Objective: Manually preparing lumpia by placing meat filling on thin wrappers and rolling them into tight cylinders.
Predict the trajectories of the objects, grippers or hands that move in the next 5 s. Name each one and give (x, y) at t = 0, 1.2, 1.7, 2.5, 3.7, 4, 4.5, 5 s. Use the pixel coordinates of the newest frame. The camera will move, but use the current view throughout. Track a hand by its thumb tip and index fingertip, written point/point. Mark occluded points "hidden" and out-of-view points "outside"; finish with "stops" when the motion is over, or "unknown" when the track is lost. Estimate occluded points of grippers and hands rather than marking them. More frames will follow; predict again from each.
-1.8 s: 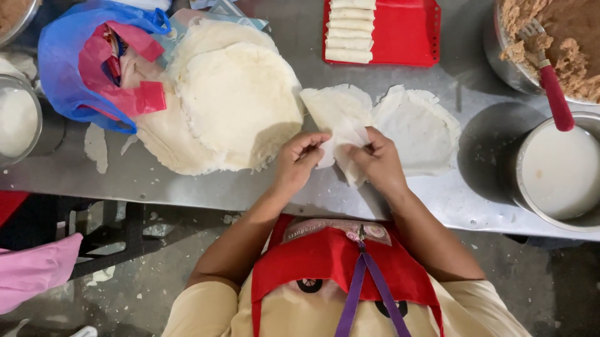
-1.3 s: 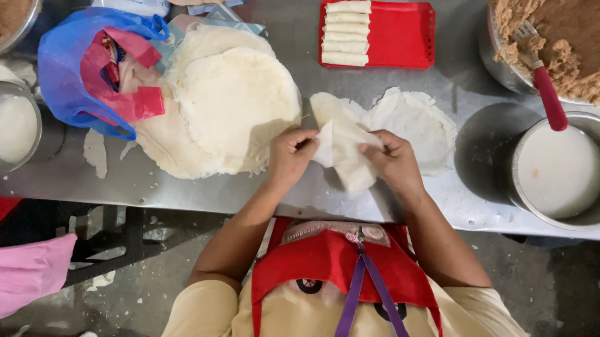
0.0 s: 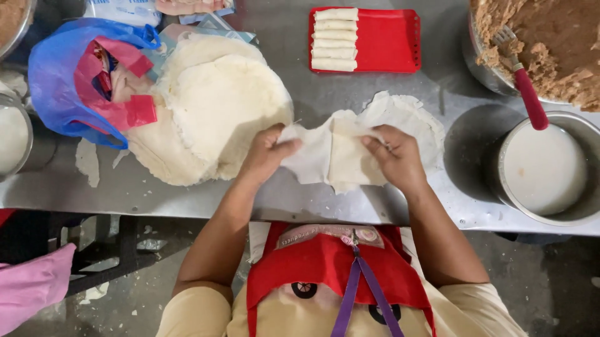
thin lumpia wrapper: (354, 152) (509, 142) (402, 124) (369, 128) (363, 130) stops
thin lumpia wrapper: (307, 153) (363, 82) (317, 100) stops
translucent lumpia wrapper: (409, 124) (393, 143) (341, 170) hidden hidden hidden hidden hidden
left hand: (292, 142)/(292, 136) (363, 128)/(374, 106) (342, 166)/(329, 120) (337, 157)/(334, 147) (334, 163)/(335, 138) (337, 165)/(338, 143) (340, 166)/(339, 137) (336, 161)/(332, 133)
right hand: (363, 140)/(363, 140) (550, 148)/(553, 129) (392, 135)/(393, 124) (341, 157)/(342, 155) (339, 162)/(342, 160) (347, 158)/(342, 163) (345, 158)/(346, 160) (348, 162)/(344, 168)

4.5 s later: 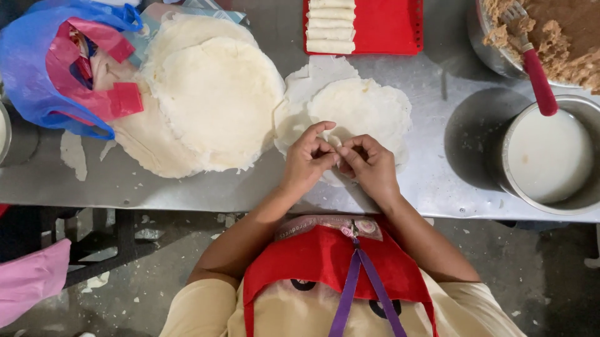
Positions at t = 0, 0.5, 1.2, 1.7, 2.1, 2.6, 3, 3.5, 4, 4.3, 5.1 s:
left hand: (336, 156)/(335, 126) (332, 151)/(328, 122) (329, 146)/(322, 116) (335, 150)/(332, 123) (340, 154)/(330, 115) (339, 150)/(334, 127) (340, 152)/(336, 131) (333, 148)/(329, 131) (340, 148)/(338, 127) (344, 151)/(338, 133) (342, 151)/(333, 135)
right hand: (341, 148)/(342, 150) (345, 152)/(340, 158) (350, 142)/(345, 153) (349, 143)/(344, 153) (346, 145)/(343, 157) (350, 151)/(347, 156) (355, 148)/(348, 152) (355, 149)/(347, 153) (351, 148)/(348, 150) (352, 148)/(347, 149) (357, 146)/(352, 154)

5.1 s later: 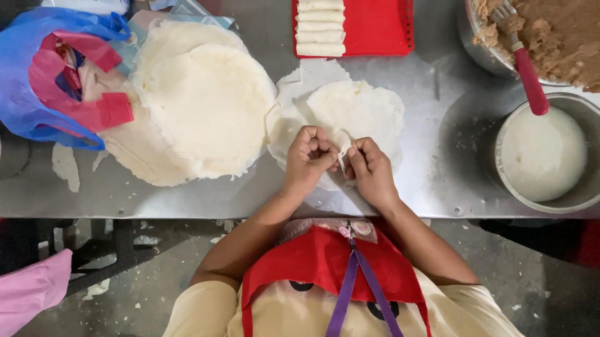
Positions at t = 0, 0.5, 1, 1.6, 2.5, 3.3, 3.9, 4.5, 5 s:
thin lumpia wrapper: (355, 119) (354, 119) (355, 119) (348, 137) (339, 133) (360, 147) (363, 112) (367, 109) (351, 117)
left hand: (335, 155)/(326, 139) (335, 158)/(329, 131) (332, 153)/(322, 136) (316, 141)/(315, 120) (271, 112)/(301, 105) (321, 160)/(325, 131) (302, 138)/(303, 127) (308, 139)/(309, 130) (317, 153)/(315, 141)
right hand: (350, 149)/(346, 158) (344, 152)/(340, 161) (350, 146)/(346, 154) (333, 185)/(329, 185) (344, 168)/(334, 161) (360, 132)/(366, 125) (337, 150)/(339, 145) (350, 141)/(348, 139) (344, 154)/(343, 148)

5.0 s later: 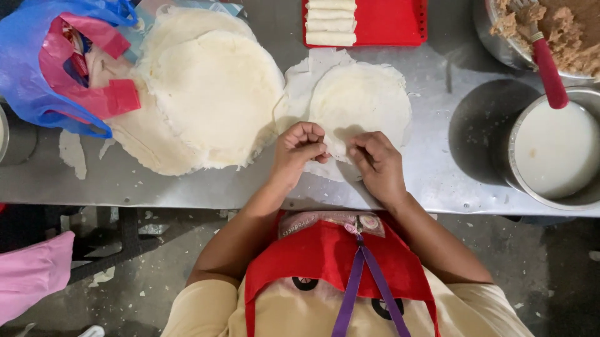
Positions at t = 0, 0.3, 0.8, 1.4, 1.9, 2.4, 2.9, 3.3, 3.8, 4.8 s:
thin lumpia wrapper: (360, 110) (361, 109) (354, 117) (349, 134) (345, 119) (356, 117) (355, 115) (355, 115) (356, 123) (344, 137)
left hand: (325, 146)/(323, 134) (329, 144)/(328, 132) (320, 147)/(316, 130) (304, 86)/(316, 82) (319, 145)/(317, 142) (329, 152)/(320, 148) (329, 152)/(323, 132) (326, 146)/(329, 130) (338, 154)/(324, 110) (336, 146)/(321, 101)
right hand: (352, 147)/(351, 141) (340, 152)/(342, 145) (371, 148)/(369, 138) (379, 97)/(389, 93) (367, 120)/(375, 104) (341, 145)/(340, 145) (336, 146)/(336, 146) (331, 152)/(347, 126) (357, 137)/(349, 132) (347, 130)/(350, 139)

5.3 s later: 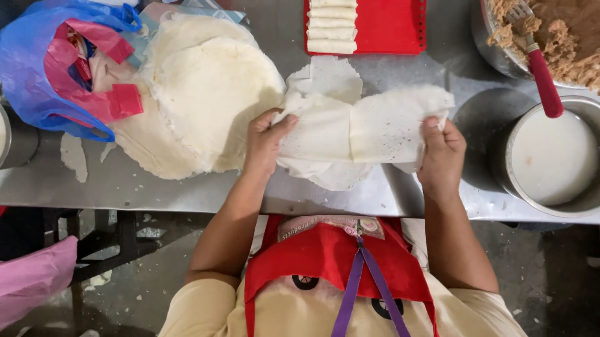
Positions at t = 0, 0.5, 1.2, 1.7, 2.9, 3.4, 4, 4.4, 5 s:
thin lumpia wrapper: (394, 124) (494, 82) (304, 119) hidden hidden hidden hidden hidden hidden
thin lumpia wrapper: (316, 128) (322, 113) hidden hidden hidden hidden hidden hidden hidden
stack of round lumpia wrappers: (224, 103) (224, 103) (229, 90) (333, 106) (360, 104) (355, 108) (361, 115) (365, 128) (451, 144)
stack of round lumpia wrappers: hidden hidden hidden hidden hidden hidden (330, 117) (337, 131) (226, 112)
left hand: (296, 116)/(292, 116) (311, 104)/(305, 85) (204, 95)/(194, 84) (352, 160)/(354, 153) (338, 153)/(327, 114) (315, 146)/(313, 116) (326, 149)/(319, 114) (356, 128)/(346, 120) (174, 90)/(176, 89)
right hand: (434, 120)/(425, 123) (501, 111)/(484, 95) (330, 140)/(337, 101) (356, 155)/(355, 127) (334, 149)/(332, 146) (373, 134)/(370, 136) (370, 122)/(367, 115) (362, 129)/(356, 128) (528, 123)/(506, 102)

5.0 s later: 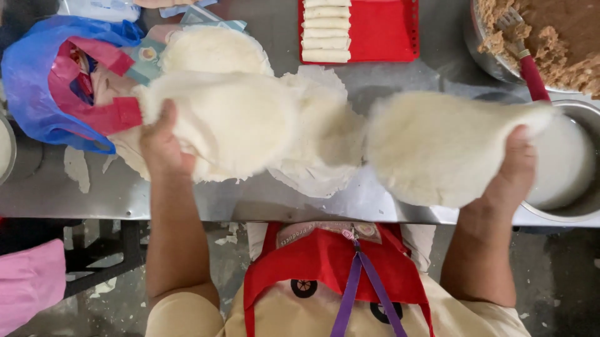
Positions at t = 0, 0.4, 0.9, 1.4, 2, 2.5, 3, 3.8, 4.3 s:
stack of round lumpia wrappers: (445, 150) (352, 131) (354, 132) (354, 131) (359, 129) (357, 141) (355, 137) (383, 130) (353, 118)
stack of round lumpia wrappers: (223, 122) (197, 97) (197, 97) (197, 97) (197, 97) (197, 97) (197, 97) hidden hidden
thin stack of lumpia wrappers: hidden hidden hidden hidden hidden hidden (322, 136) (215, 118) (215, 120)
left hand: (173, 101)/(175, 101) (338, 163)/(316, 116) (308, 142)/(308, 140) (312, 137)/(312, 134) (332, 163)/(330, 148) (349, 153)/(335, 129) (313, 125)/(316, 129) (258, 132)/(250, 112) (321, 146)/(320, 146)
right hand: (520, 129)/(498, 107) (348, 135)/(332, 134) (318, 187)/(327, 161) (327, 167)/(329, 165) (332, 167)/(345, 136) (346, 151)/(340, 160) (367, 121)/(364, 125) (396, 114)/(393, 113) (397, 119)/(416, 91)

